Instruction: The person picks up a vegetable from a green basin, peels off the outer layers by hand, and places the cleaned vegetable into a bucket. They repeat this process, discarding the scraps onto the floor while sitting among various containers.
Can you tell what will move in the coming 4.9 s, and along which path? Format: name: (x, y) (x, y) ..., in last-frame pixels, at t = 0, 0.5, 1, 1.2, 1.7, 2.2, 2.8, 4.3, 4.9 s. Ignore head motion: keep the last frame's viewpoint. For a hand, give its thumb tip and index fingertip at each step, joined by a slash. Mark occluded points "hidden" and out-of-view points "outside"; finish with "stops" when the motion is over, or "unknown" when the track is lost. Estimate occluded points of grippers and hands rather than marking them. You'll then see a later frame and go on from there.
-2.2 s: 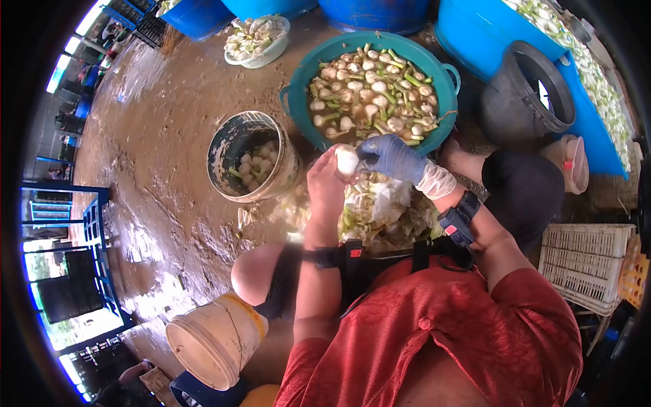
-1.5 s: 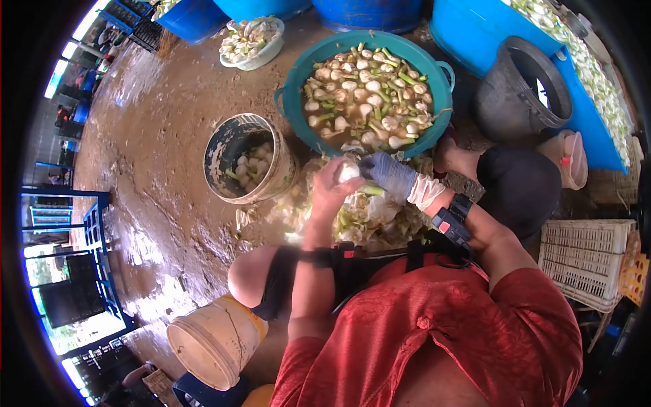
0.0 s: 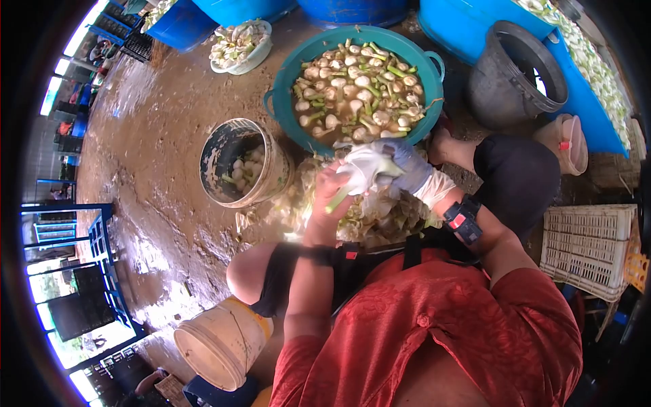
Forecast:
garlic bulb with green stem: (358, 175) (378, 166) outside hidden hidden hidden hidden hidden hidden
garlic bulb with green stem: hidden hidden hidden hidden hidden (372, 118) (339, 138) (360, 163) (377, 170)
left hand: (348, 172)/(355, 159) (373, 163)/(365, 151) (389, 141)/(383, 135) (395, 142)/(389, 136) (395, 164)/(393, 171) (362, 152)/(364, 153) (335, 138)/(337, 127) (367, 157)/(366, 155) (387, 182)/(384, 162)
right hand: (376, 145)/(361, 150) (384, 175)/(383, 176) outside (467, 2)/(464, 8) (390, 111)/(390, 110) (376, 128)/(373, 112) (349, 135)/(343, 124) (374, 170)/(370, 159) (392, 183)/(386, 174)

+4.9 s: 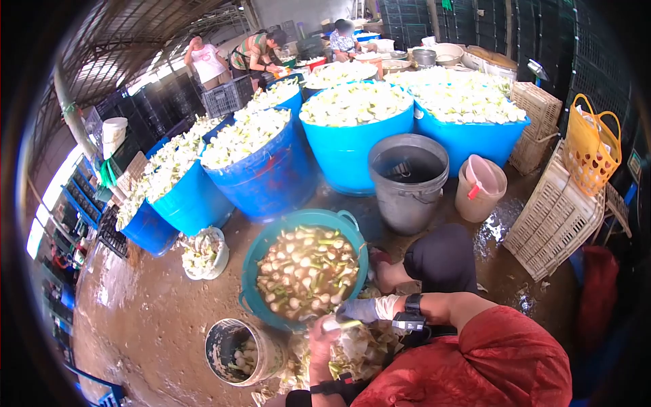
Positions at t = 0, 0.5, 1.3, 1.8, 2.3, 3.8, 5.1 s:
left hand: (338, 328)/(333, 317) (323, 328)/(328, 314) (322, 322)/(317, 319) (321, 320)/(322, 318) (316, 322)/(321, 323) (314, 324)/(300, 320) (297, 328)/(299, 320)
right hand: (349, 326)/(341, 323) (344, 295)/(337, 300) (347, 323)/(342, 324) (322, 146)/(321, 150) (313, 268)/(314, 264) (315, 314)/(318, 312) (330, 299)/(329, 294)

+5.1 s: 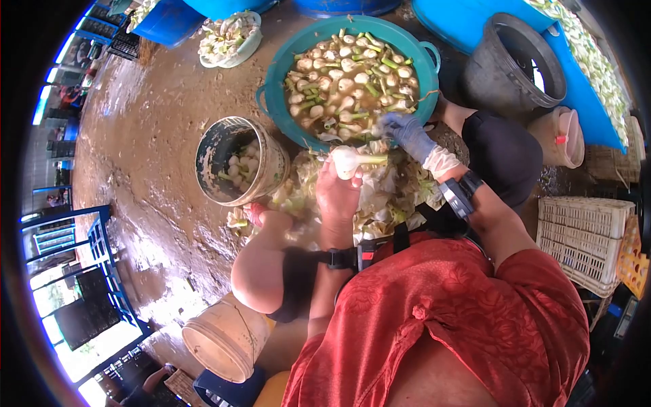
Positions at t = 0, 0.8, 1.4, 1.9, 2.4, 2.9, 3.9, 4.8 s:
garlic bulb with green stem: (346, 161) (356, 166) (359, 172) (362, 175) (371, 175) (375, 161) hidden hidden
left hand: (330, 161)/(336, 150) (367, 167)/(361, 164) (360, 164)/(364, 161) (365, 179)/(360, 163) (350, 174)/(363, 161) (356, 166)/(360, 162) (376, 156)/(381, 163) (320, 139)/(324, 136)
right hand: (381, 136)/(381, 129) (365, 158)/(368, 156) (367, 168)/(366, 160) (370, 163)/(366, 157) (376, 156)/(373, 150) (380, 186)/(372, 152) (413, 87)/(408, 82) (355, 140)/(350, 128)

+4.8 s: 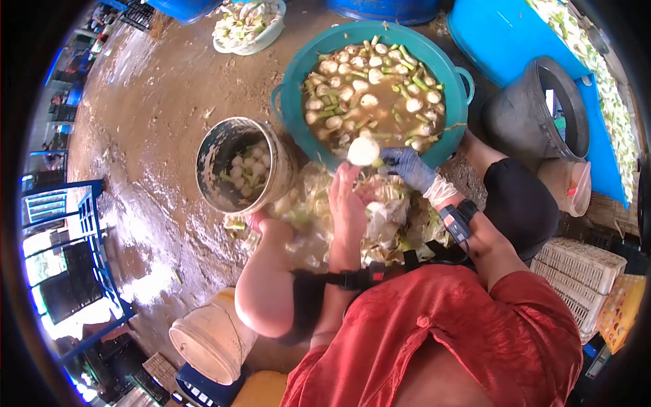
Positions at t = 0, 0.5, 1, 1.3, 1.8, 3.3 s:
garlic bulb with green stem: (363, 152) (362, 194) (369, 204) (367, 199) (362, 201) (376, 206)
left hand: (345, 171)/(348, 164) (370, 200)/(357, 183) (371, 207)/(362, 190) (373, 205)/(362, 190) (344, 200)/(355, 187) (356, 211)/(368, 186)
right hand: (379, 173)/(374, 156) (378, 189)/(376, 180) (386, 188)/(384, 185) (383, 191)/(385, 188) (405, 183)/(405, 179) (401, 201)/(390, 184)

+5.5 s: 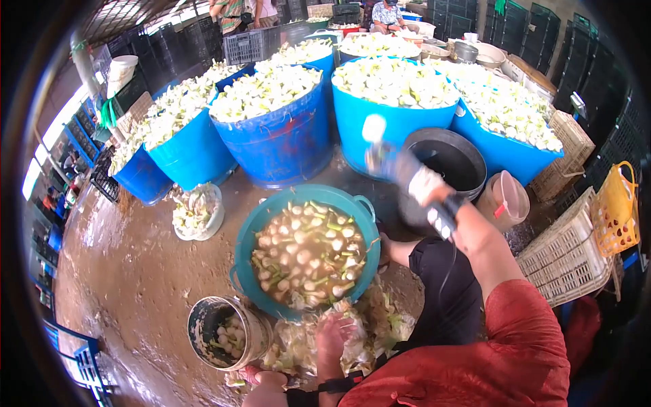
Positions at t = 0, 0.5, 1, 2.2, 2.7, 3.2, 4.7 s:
garlic bulb with green stem: hidden hidden (299, 256) (308, 329) (317, 331) (322, 330) (337, 332)
left hand: (326, 316)/(342, 315) (344, 316)/(350, 320) (320, 316)/(328, 319) (315, 332)/(305, 324) (316, 333)/(310, 322) (310, 331)/(315, 320) (339, 330)/(341, 325)
right hand: (372, 163)/(367, 161) (350, 246)/(347, 242) (298, 262)/(294, 243) (316, 325)/(315, 319) (330, 309)/(331, 307) (332, 323)/(326, 317) (341, 321)/(341, 318)

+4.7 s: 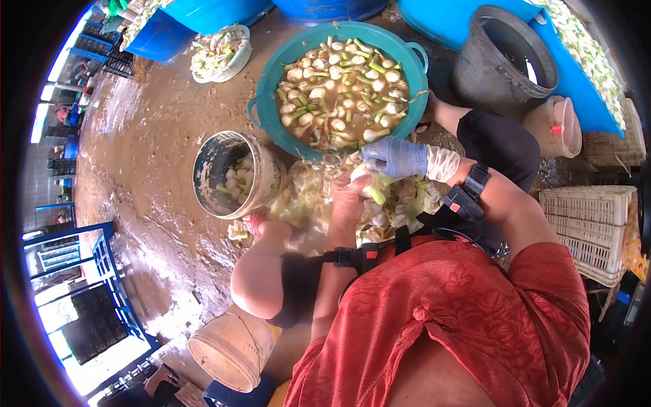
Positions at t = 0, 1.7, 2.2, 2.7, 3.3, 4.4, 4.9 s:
garlic bulb with green stem: (363, 178) (373, 131) hidden hidden hidden hidden hidden
garlic bulb with green stem: hidden hidden hidden hidden (335, 80) (317, 163) (319, 168)
left hand: (367, 174)/(369, 170) (339, 156)/(347, 153) (361, 150)/(365, 151) (359, 151)/(365, 157) (337, 156)/(344, 158) (329, 169)/(310, 158) (319, 175)/(311, 160)
right hand: (371, 163)/(372, 161) (391, 148)/(387, 148) outside (374, 83)/(373, 85) (338, 84)/(343, 73) (331, 155)/(332, 149) (367, 156)/(371, 151)

